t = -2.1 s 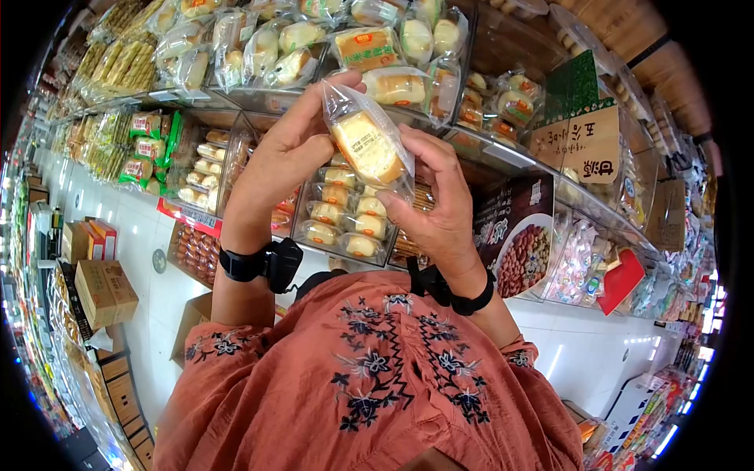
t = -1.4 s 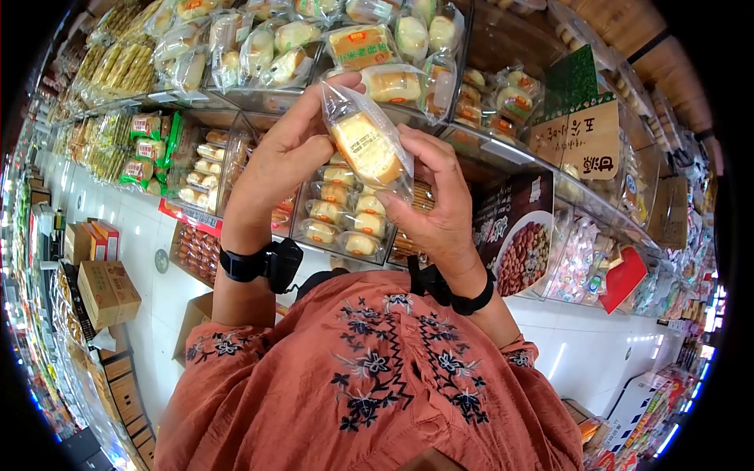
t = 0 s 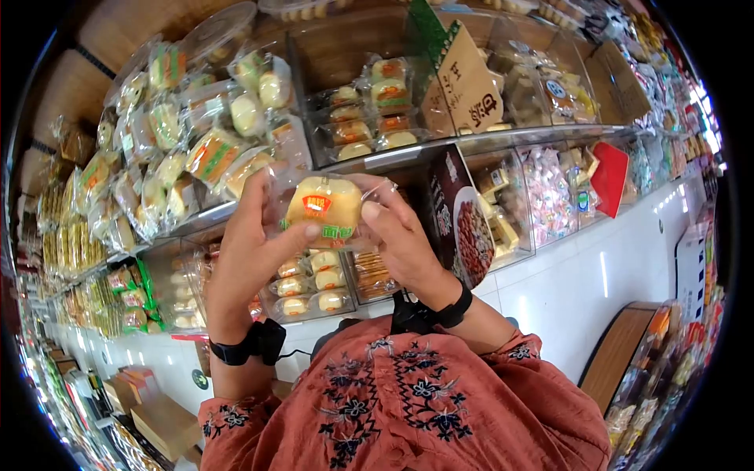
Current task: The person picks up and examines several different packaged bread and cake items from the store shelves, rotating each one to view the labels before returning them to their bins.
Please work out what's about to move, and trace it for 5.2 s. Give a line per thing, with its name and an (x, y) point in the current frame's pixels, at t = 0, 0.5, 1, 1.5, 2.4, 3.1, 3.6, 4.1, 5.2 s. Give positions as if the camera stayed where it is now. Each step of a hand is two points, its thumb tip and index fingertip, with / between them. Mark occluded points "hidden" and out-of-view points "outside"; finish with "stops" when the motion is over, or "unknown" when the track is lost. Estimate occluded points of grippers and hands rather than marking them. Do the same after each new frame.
small wrapped bread with orange logo and green text: (324, 208) (394, 192) (404, 197) (379, 201) (259, 288) (213, 313) (215, 322) (216, 325) (211, 330)
wrapped bread with brown crust and green text: (390, 94) (390, 94) (389, 93) (364, 81) (182, 255) (167, 263) (172, 273) (151, 286) (106, 345)
left hand: (317, 225)/(288, 165) (385, 71)/(372, 61) (374, 96)/(367, 92) (305, 88)/(311, 83) (177, 261)/(170, 237) (166, 275)/(186, 250) (169, 269)/(189, 244) (156, 281)/(151, 250) (95, 333)/(84, 315)
right hand: (364, 208)/(348, 182) (412, 197)/(409, 178) (419, 203)/(414, 185) (397, 208)/(395, 181) (275, 304)/(258, 250) (232, 332)/(201, 266) (236, 340)/(202, 277) (238, 340)/(203, 281) (221, 344)/(202, 290)

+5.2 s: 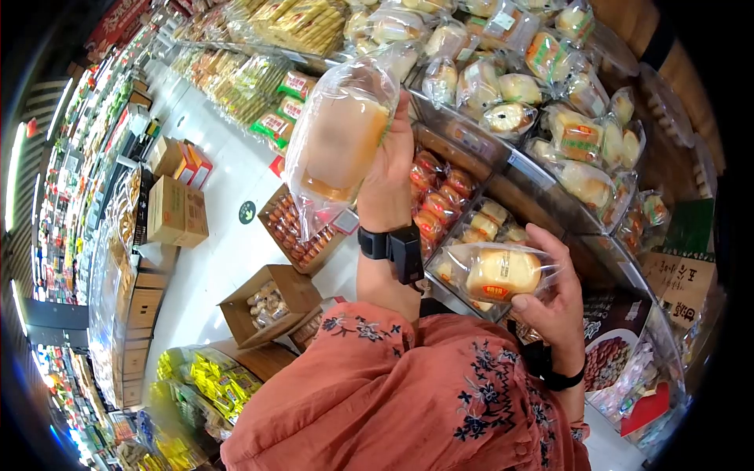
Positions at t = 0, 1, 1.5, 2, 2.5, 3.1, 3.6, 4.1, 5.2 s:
small wrapped bread with orange logo and green text: (503, 272) (523, 263) (527, 274) (525, 279) (523, 279) (524, 281) (528, 279) (562, 250) (576, 276)
wrapped bread with brown crust and green text: (339, 139) (447, 125) (497, 169) (502, 178) (501, 181) (501, 181) (503, 182) (472, 158) (576, 223)
left hand: (341, 109)/(338, 74) (450, 145)/(475, 136) (498, 183)/(523, 185) (505, 190)/(528, 193) (505, 187)/(527, 190) (505, 187)/(526, 191) (507, 184)/(531, 194) (467, 162)/(477, 145) (550, 181)/(564, 175)
right hand: (516, 300)/(529, 232) (532, 292)/(553, 218) (529, 306)/(554, 226) (527, 311)/(551, 231) (524, 311)/(549, 235) (524, 312)/(550, 235) (530, 310)/(556, 233) (577, 266)/(580, 224) (594, 278)/(585, 260)

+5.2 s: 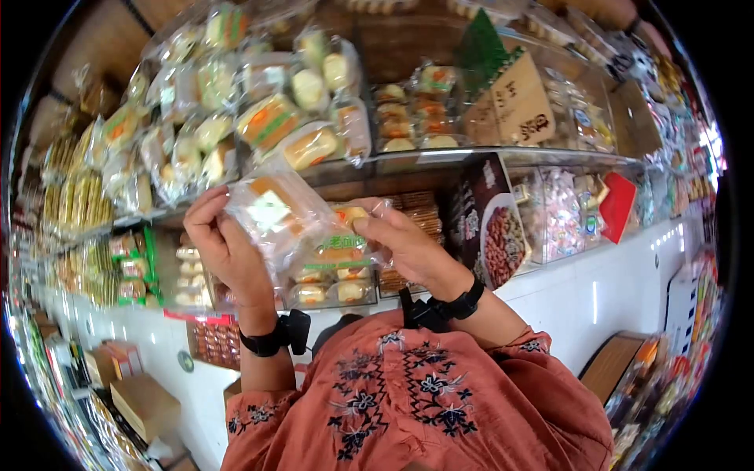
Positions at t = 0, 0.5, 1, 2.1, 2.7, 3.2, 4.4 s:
small wrapped bread with orange logo and green text: (344, 233) (459, 208) (493, 162) (497, 175) (497, 178) (501, 183) (502, 187)
wrapped bread with brown crust and green text: (278, 210) (431, 172) (461, 155) (428, 134) (450, 121) (459, 90) (439, 101)
left hand: (222, 211)/(221, 199) (388, 168)/(397, 150) (457, 170)/(435, 140) (401, 128)/(417, 118) (416, 107)/(446, 113) (462, 79)/(455, 81) (446, 85)/(432, 78)
right hand: (358, 221)/(349, 210) (469, 190)/(457, 176) (491, 186)/(502, 162) (513, 191)/(511, 167) (516, 193)/(511, 166) (519, 195)/(511, 173) (516, 203)/(513, 179)

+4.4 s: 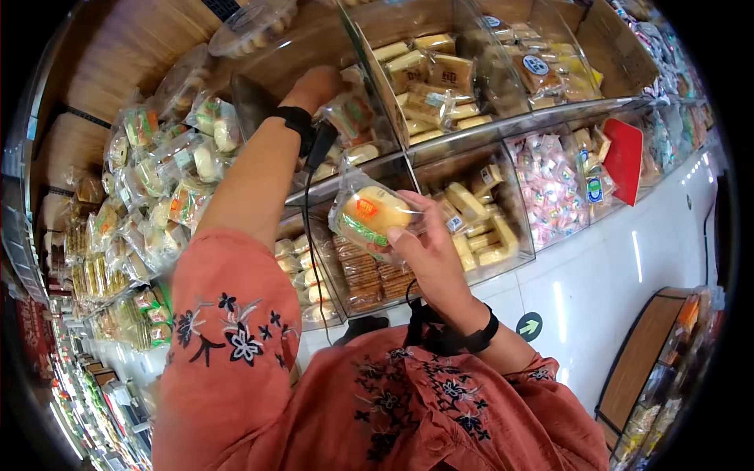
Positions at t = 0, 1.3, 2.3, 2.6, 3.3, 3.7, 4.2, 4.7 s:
small wrapped bread with orange logo and green text: (373, 215) (356, 218) (326, 216) (300, 234) (298, 232) (305, 217) stops
pale bread bun in clear wrapper: hidden hidden (281, 143) (254, 183) (255, 183) (257, 174) (261, 179) (263, 177)
left hand: (350, 89)/(337, 87) (309, 88)/(309, 87) (239, 145)/(245, 144) (222, 190)/(221, 185) (217, 196)/(217, 187) (250, 217)/(249, 220) (257, 220)/(257, 225) (260, 217)/(260, 223)
right hand: (391, 234)/(399, 196) (372, 232)/(379, 199) (345, 226)/(352, 195) (314, 242)/(319, 209) (314, 242)/(318, 209) (321, 228)/(330, 195) (324, 227)/(329, 192) (325, 223)/(331, 189)

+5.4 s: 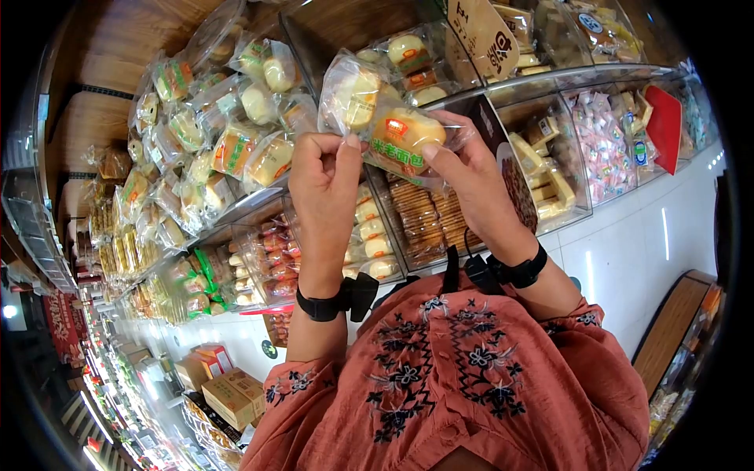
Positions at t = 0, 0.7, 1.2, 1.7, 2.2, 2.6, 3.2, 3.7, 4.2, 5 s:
small wrapped bread with orange logo and green text: (406, 139) (408, 143) (408, 145) (417, 139) (402, 171) (387, 191) (383, 192) (380, 191) (381, 194) (389, 196)
pale bread bun in clear wrapper: (356, 97) (356, 100) (355, 101) (353, 80) (346, 110) (347, 132) (346, 134) (341, 135) (343, 137) (353, 138)
left hand: (351, 141)/(346, 148) (350, 145)/(346, 151) (350, 147)/(344, 154) (336, 119)/(333, 124) (294, 107)/(293, 98) (298, 124)/(300, 115) (297, 131)/(297, 122) (290, 133)/(290, 124) (292, 135)/(291, 123) (302, 135)/(300, 123)
right hand: (431, 147)/(428, 116) (431, 150)/(428, 119) (432, 152)/(427, 121) (444, 147)/(438, 118) (428, 176)/(416, 140) (408, 200)/(394, 151) (404, 204)/(390, 149) (403, 204)/(387, 150) (405, 208)/(389, 153) (415, 210)/(397, 155)

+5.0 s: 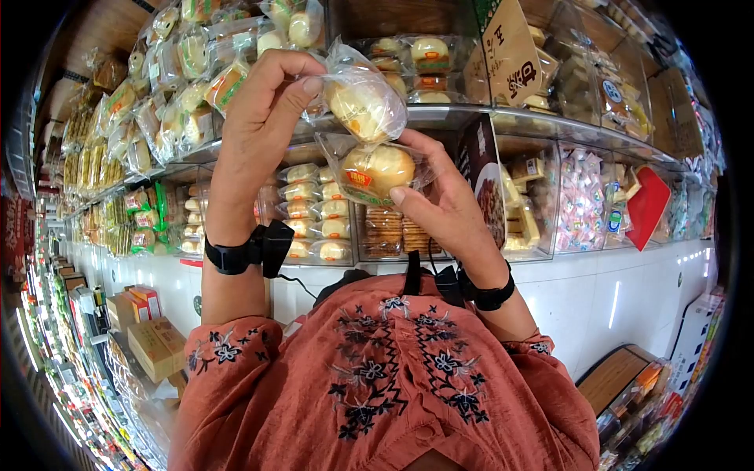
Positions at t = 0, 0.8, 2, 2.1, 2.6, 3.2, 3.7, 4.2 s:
small wrapped bread with orange logo and green text: (375, 172) (377, 175) (402, 165) (410, 165) (418, 167) (412, 185) stops
pale bread bun in clear wrapper: (363, 102) (367, 105) (371, 73) (364, 55) (332, 73) (335, 88) (340, 89) (345, 93)
left hand: (316, 82)/(317, 71) (320, 84)/(322, 76) (325, 49)/(326, 49) (309, 40)/(310, 36) (271, 72)/(274, 70) (275, 90)/(279, 81) (277, 89)/(282, 85) (280, 94)/(283, 85)
right hand: (396, 192)/(395, 136) (397, 195)/(398, 139) (425, 182)/(419, 138) (436, 179)/(428, 140) (441, 195)/(439, 138) (438, 216)/(433, 152) (436, 221)/(436, 155) (431, 228)/(442, 165)

